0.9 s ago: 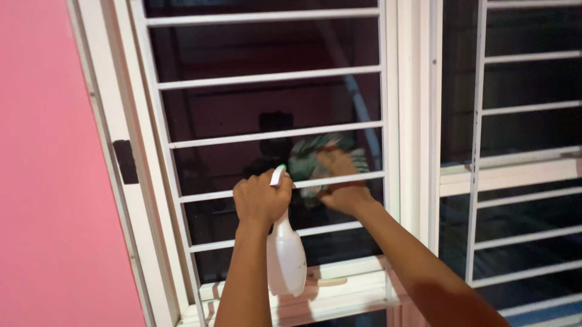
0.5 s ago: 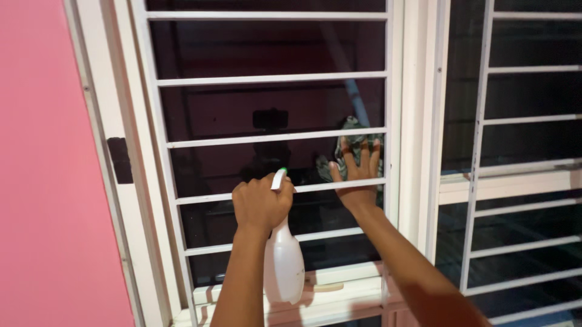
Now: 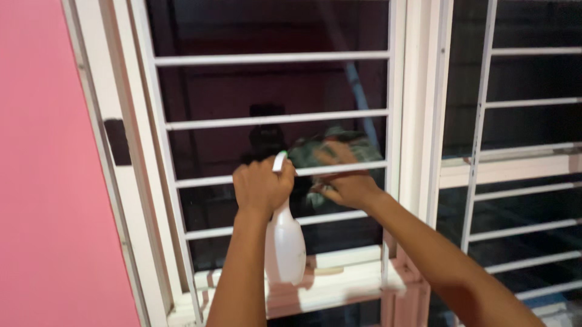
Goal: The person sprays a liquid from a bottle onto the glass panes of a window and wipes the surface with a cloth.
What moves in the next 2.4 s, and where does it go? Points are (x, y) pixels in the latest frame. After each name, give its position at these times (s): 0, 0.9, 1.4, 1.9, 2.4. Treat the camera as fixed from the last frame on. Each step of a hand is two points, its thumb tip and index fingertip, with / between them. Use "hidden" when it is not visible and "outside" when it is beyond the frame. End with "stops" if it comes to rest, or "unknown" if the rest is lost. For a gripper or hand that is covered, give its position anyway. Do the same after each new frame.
green striped cloth: (332, 159) (345, 141) (342, 148) (323, 158) (344, 141)
right hand: (319, 186)/(312, 167) (327, 159)/(332, 138) (323, 170)/(323, 138) (315, 179)/(312, 158) (311, 154)/(317, 140)

